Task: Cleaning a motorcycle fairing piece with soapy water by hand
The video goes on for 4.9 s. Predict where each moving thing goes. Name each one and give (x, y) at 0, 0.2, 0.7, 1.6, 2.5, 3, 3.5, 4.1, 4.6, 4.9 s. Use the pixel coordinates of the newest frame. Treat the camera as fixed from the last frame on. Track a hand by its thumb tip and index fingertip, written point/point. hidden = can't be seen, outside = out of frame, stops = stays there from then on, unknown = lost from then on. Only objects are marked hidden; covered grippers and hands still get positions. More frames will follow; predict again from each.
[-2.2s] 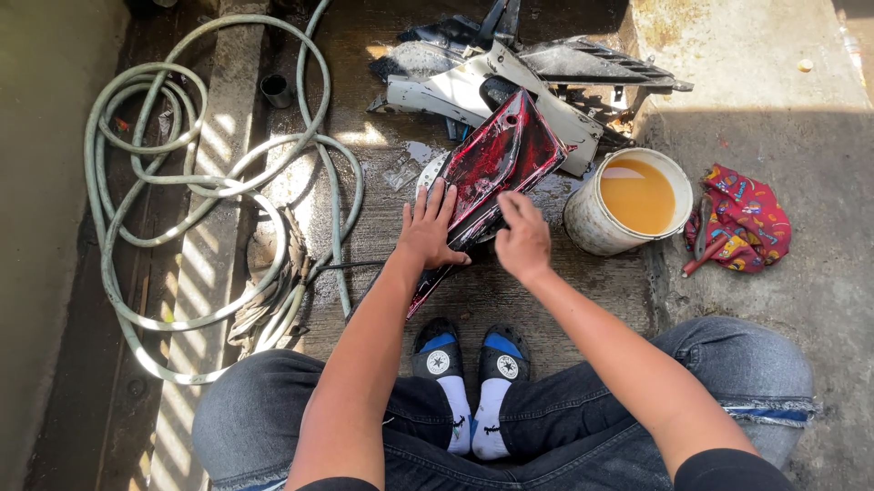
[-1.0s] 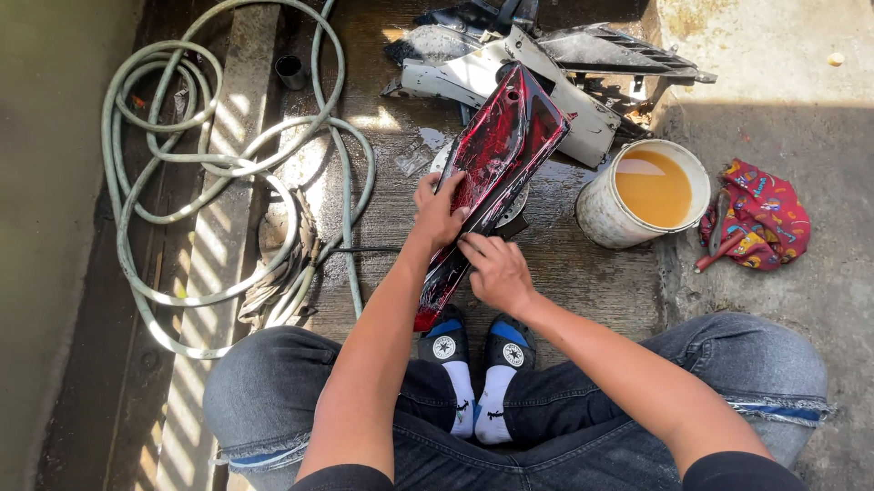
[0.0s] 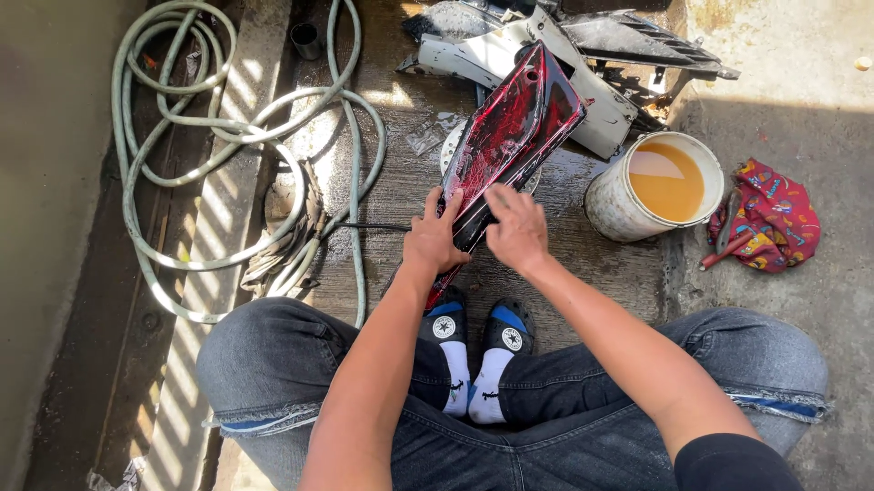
red and black motorcycle fairing: (503, 147) (504, 147) (503, 148) (509, 141) (519, 135) (524, 134) stops
left hand: (470, 259)/(458, 194) (468, 258)/(458, 194) (471, 261)/(460, 194) (495, 241)/(472, 176) (487, 246)/(468, 180) stops
right hand: (497, 224)/(485, 193) (486, 248)/(460, 225) (497, 230)/(478, 201) (523, 204)/(514, 161) (499, 235)/(479, 200) (510, 244)/(478, 215) (507, 249)/(475, 220) (527, 219)/(508, 181) stops

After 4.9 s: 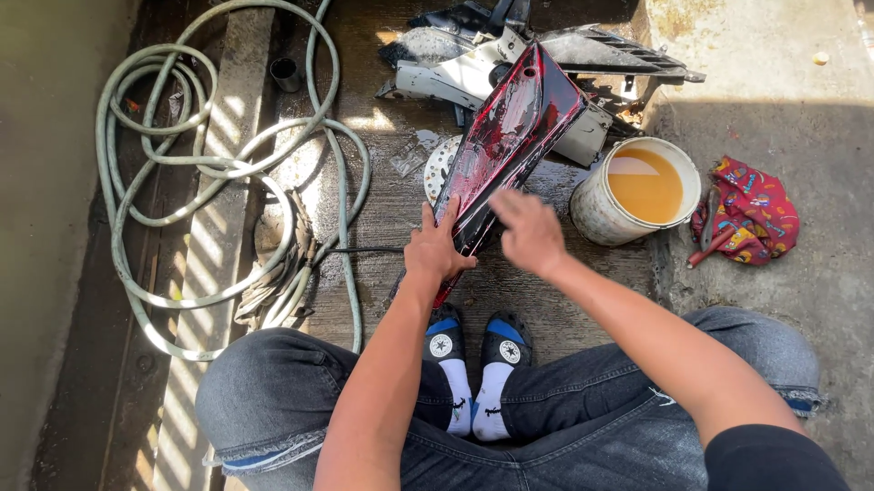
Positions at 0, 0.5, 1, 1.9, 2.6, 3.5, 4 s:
right hand: (513, 231)/(489, 198) (513, 216)/(497, 186) (511, 209)/(495, 179) (499, 235)/(477, 203) (501, 228)/(479, 196) (499, 242)/(476, 207) (500, 262)/(467, 238)

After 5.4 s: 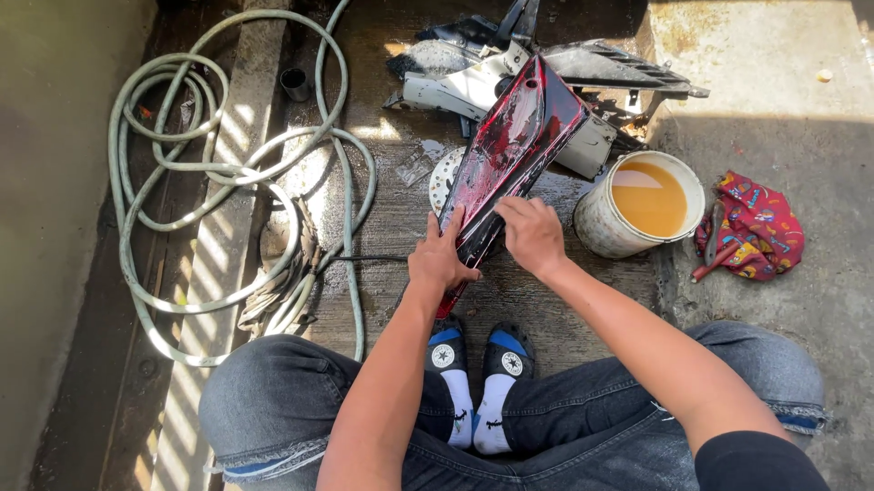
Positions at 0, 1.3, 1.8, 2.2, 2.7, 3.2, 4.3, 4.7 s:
right hand: (512, 215)/(495, 209) (511, 232)/(490, 205) (503, 258)/(476, 229) (501, 267)/(471, 240) (505, 264)/(473, 238) (513, 247)/(494, 215) (503, 262)/(471, 233) (494, 262)/(466, 237)

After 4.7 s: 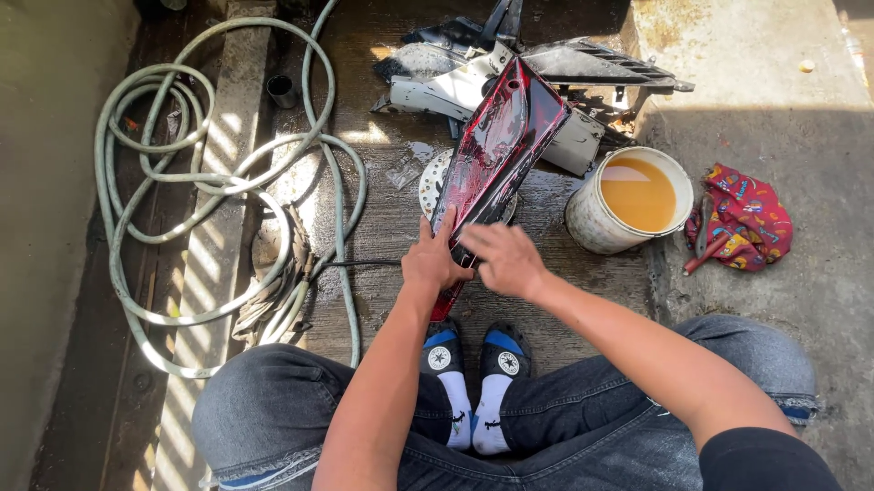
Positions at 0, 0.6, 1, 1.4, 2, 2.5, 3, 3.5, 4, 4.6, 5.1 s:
small red-handled brush: hidden hidden hidden hidden hidden hidden hidden hidden hidden (551, 207) (547, 242)
right hand: (490, 261)/(461, 236) (491, 239)/(475, 209) (499, 234)/(485, 200) (496, 251)/(473, 218) (497, 265)/(464, 236) (507, 250)/(486, 214) (504, 269)/(477, 235) (496, 272)/(467, 245) (493, 244)/(475, 210) (550, 215)/(541, 202) (542, 243)/(541, 244)

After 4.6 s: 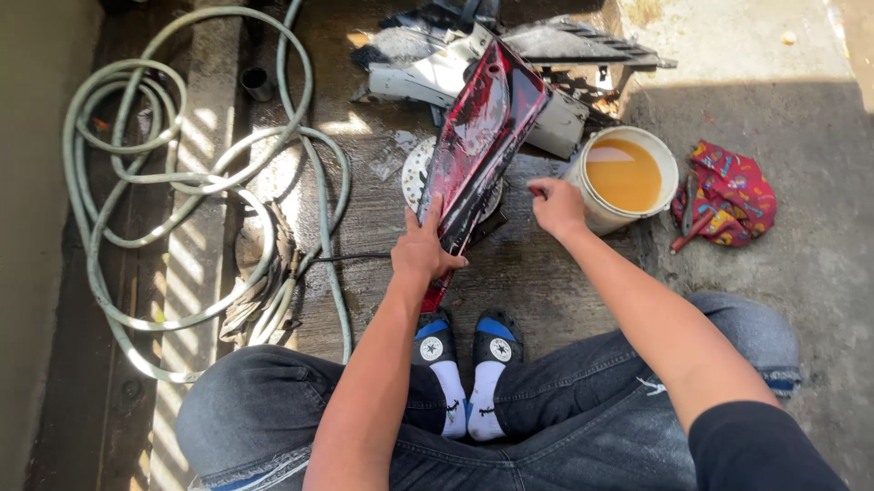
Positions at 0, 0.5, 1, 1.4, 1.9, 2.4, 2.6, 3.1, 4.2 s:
small red-handled brush: (538, 192) (535, 228) (517, 216) stops
left hand: (465, 263)/(433, 196) (473, 263)/(436, 197) (470, 252)/(439, 193) (469, 252)/(436, 191) (462, 245)/(440, 193) (478, 253)/(441, 191) (479, 251)/(445, 187) stops
right hand: (538, 200)/(528, 187) (530, 229)/(530, 230) (639, 166)/(647, 170) (589, 134)/(579, 140) (458, 223)/(448, 210) (542, 127)/(549, 139) (631, 111)/(629, 111) (636, 159)/(634, 171) (526, 232)/(526, 214)

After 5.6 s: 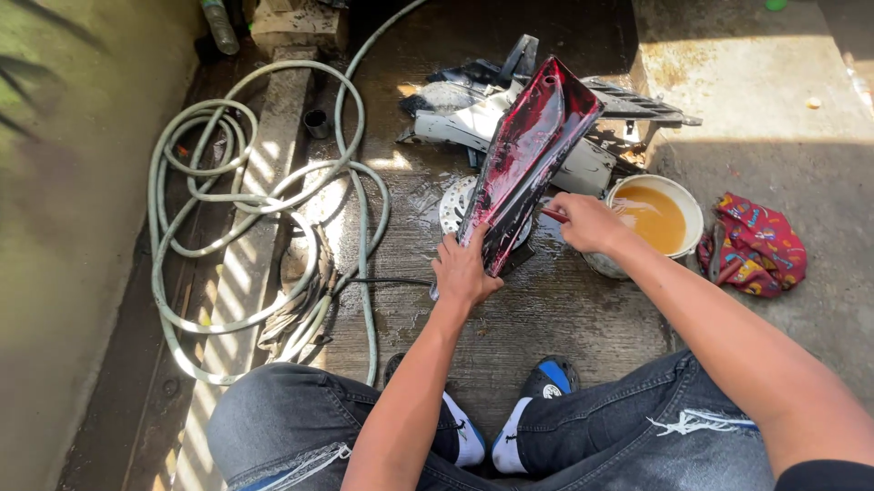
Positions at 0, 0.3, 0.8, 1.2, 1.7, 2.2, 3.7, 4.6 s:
red and black motorcycle fairing: (527, 160) (491, 180) stops
small red-handled brush: (552, 213) (512, 216) hidden hidden hidden hidden hidden hidden
left hand: (499, 283)/(484, 226) (477, 290)/(450, 239) (482, 298)/(450, 241) (484, 293)/(444, 247) (482, 300)/(458, 254) stops
right hand: (567, 225)/(553, 214) (530, 224)/(510, 213) (512, 250)/(483, 235) (510, 251)/(482, 231) (504, 248)/(480, 227) (503, 250)/(474, 235) (506, 248)/(476, 233) (507, 289)/(473, 260)

